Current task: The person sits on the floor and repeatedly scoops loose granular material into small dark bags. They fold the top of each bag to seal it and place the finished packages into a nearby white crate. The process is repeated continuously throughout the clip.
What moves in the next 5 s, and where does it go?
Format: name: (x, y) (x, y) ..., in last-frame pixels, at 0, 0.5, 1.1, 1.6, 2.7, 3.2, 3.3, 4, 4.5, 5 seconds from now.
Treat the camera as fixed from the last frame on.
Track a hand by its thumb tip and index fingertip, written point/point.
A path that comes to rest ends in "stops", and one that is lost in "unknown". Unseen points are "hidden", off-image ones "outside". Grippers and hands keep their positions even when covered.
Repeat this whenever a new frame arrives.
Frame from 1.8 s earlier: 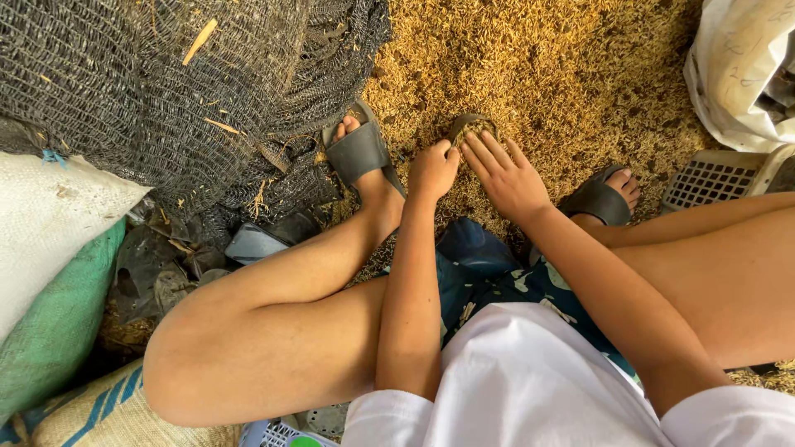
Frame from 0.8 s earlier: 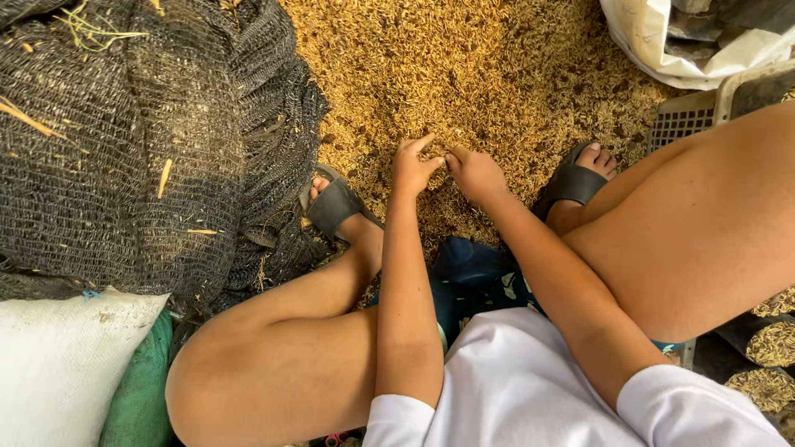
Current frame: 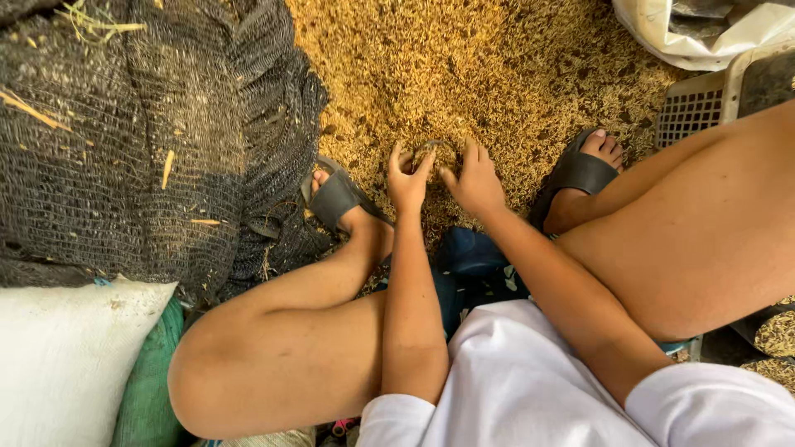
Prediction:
small black plastic planting bag: (432, 164) (442, 176) (448, 181) (431, 178) (434, 180) (439, 173) (441, 173) (442, 183) (437, 192) (444, 176)
left hand: (429, 158)/(400, 145) (457, 162)/(454, 161) (445, 156)/(444, 151) (421, 170)/(416, 159) (440, 184)/(424, 180) (425, 175)/(419, 171) (420, 174)/(415, 170) (430, 176)/(421, 171) (429, 171)/(422, 163) (426, 161)/(420, 156)
right hand: (443, 174)/(466, 144) (424, 214)/(442, 167) (449, 186)/(440, 173) (492, 146)/(480, 120) (462, 167)/(458, 154) (451, 147)/(444, 137) (442, 141)/(447, 145) (469, 132)/(467, 108) (430, 173)/(425, 161) (477, 136)/(474, 128)

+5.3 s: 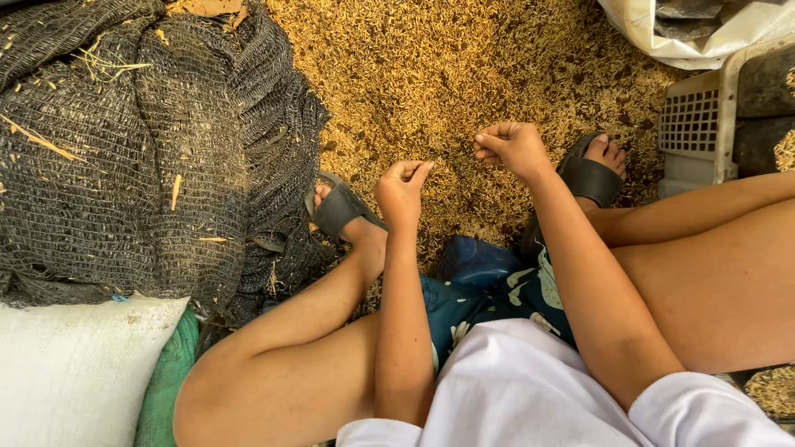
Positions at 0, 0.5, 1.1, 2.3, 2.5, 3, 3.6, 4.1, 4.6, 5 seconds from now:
small black plastic planting bag: (443, 181) (444, 188) (444, 188) (444, 188) (444, 188) (444, 188) (444, 188) (426, 191) (420, 185) (421, 183)
left hand: (427, 167)/(419, 166) (411, 169)/(402, 153) (395, 163)/(388, 151) (412, 118)/(388, 129) (435, 143)/(411, 139) (440, 149)/(413, 141) (431, 142)/(406, 123) (422, 167)/(417, 162) (414, 165)/(414, 163) (414, 169)/(412, 172)
right hand: (475, 138)/(473, 141) (473, 139)/(477, 140) (466, 120)/(468, 115) (431, 125)/(430, 120) (447, 159)/(451, 143) (454, 159)/(459, 142) (476, 145)/(490, 111) (437, 212)/(432, 161) (441, 209)/(420, 167) (434, 204)/(422, 171)

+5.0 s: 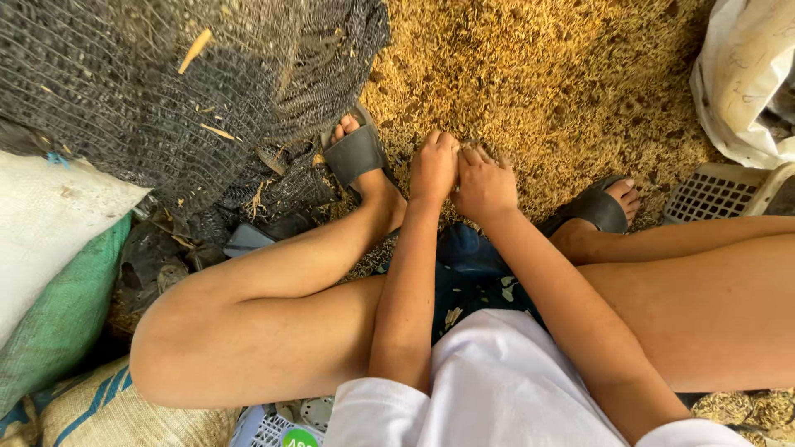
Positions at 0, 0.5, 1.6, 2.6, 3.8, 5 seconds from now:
small black plastic planting bag: (465, 166) (468, 170) (467, 158) (463, 167) (469, 182) (740, 103)
left hand: (456, 148)/(452, 150) (448, 173)/(435, 174) (448, 167)/(444, 176) (454, 159)/(443, 166) (450, 135)/(459, 129) outside
right hand: (461, 193)/(463, 154) (494, 183)/(495, 160) (467, 173)/(463, 171) (479, 195)/(461, 160) (445, 207)/(464, 144) outside

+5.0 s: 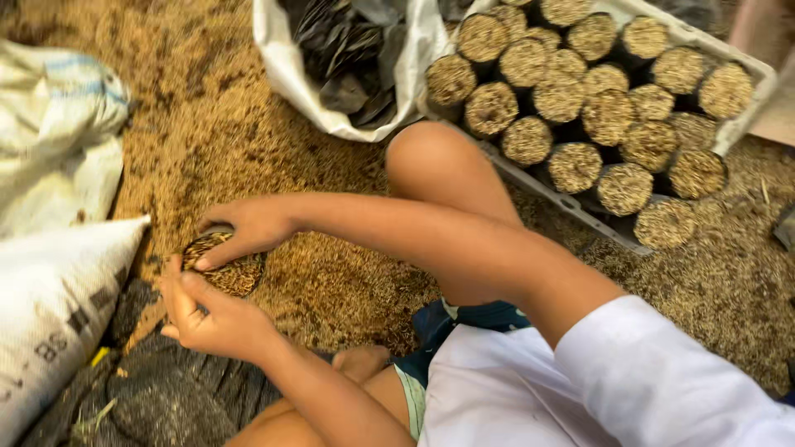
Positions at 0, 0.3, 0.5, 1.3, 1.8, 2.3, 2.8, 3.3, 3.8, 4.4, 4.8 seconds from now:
small black plastic planting bag: (224, 262) (351, 71) (625, 37) (672, 131) (662, 152) (638, 116) hidden hidden hidden hidden hidden
small black plastic planting bag: hidden hidden hidden hidden hidden hidden (373, 86) (266, 178) (312, 258) (311, 253) (321, 262)
left hand: (195, 265)/(182, 249) (285, 265)/(270, 248) (301, 282)/(298, 270) (319, 308)/(313, 293) (333, 309)/(328, 302) (329, 313)/(314, 313) (335, 317)/(328, 316) (310, 283)/(313, 272) (310, 272)/(313, 266) (310, 280)/(311, 272) (316, 284)/(318, 279)
right hand: (205, 268)/(204, 232) (364, 59)/(348, 21) (629, 24)/(651, 9) (687, 122)/(693, 123) (684, 136)/(699, 136) unknown

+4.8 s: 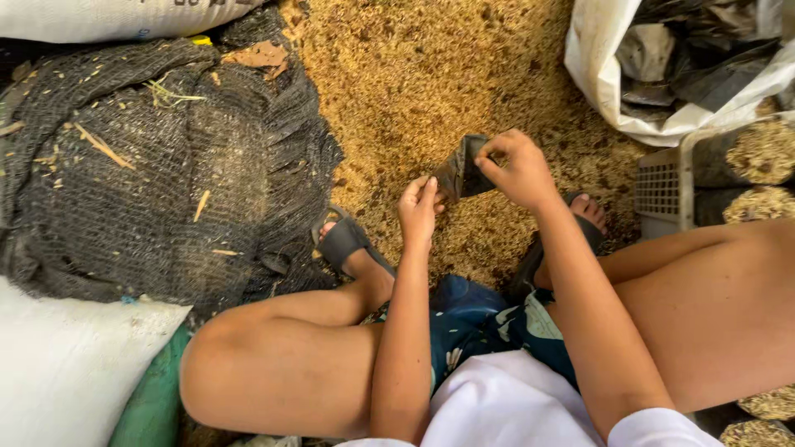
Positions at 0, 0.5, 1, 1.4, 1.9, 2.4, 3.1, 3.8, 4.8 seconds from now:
small black plastic planting bag: (462, 171) (441, 174) (449, 186) (447, 191) (438, 185) (458, 206) (388, 211) (383, 219) (396, 197)
left hand: (432, 180)/(434, 177) (407, 181)/(407, 180) (417, 173)/(423, 171) (420, 177)/(424, 172) (404, 178)/(409, 170) (456, 199)/(450, 198) (381, 222)/(377, 199) (374, 232)/(376, 217) (395, 214)/(387, 189)
right hand: (478, 162)/(484, 156) (466, 178)/(467, 176) (455, 197)/(447, 184) (452, 201)/(441, 184) (458, 191)/(472, 164) (471, 197)/(474, 186) (484, 227)/(501, 242) (440, 274)/(434, 274) (459, 216)/(438, 193)

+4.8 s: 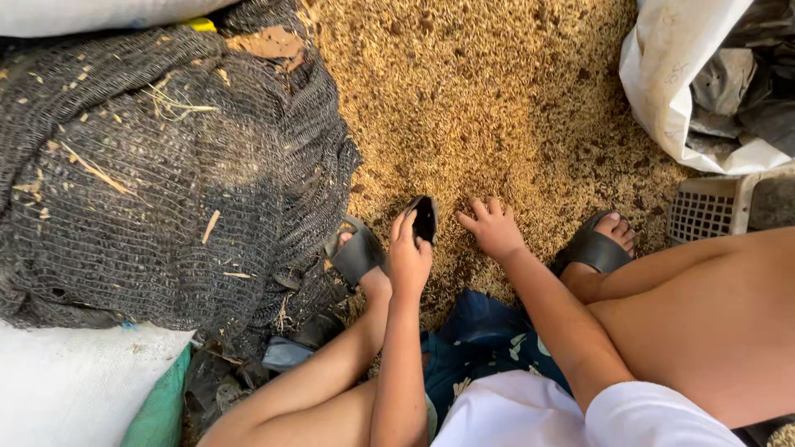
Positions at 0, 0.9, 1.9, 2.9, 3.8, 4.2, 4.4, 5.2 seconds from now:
small black plastic planting bag: (421, 221) (468, 212) (470, 223) (471, 221) (464, 216) (469, 222) (468, 216) (466, 213)
left hand: (419, 240)/(412, 211) (465, 229)/(447, 199) (464, 233)/(453, 201) (461, 235)/(452, 203) (453, 234)/(444, 200) (459, 234)/(451, 205) (450, 227)/(451, 202) (453, 225)/(451, 199)
right hand: (479, 237)/(459, 211) (520, 204)/(552, 184) (475, 210)/(478, 193) (481, 223)/(497, 203) (504, 225)/(529, 218) (488, 238)/(503, 203) (498, 224)/(502, 206) (464, 216)/(467, 198)

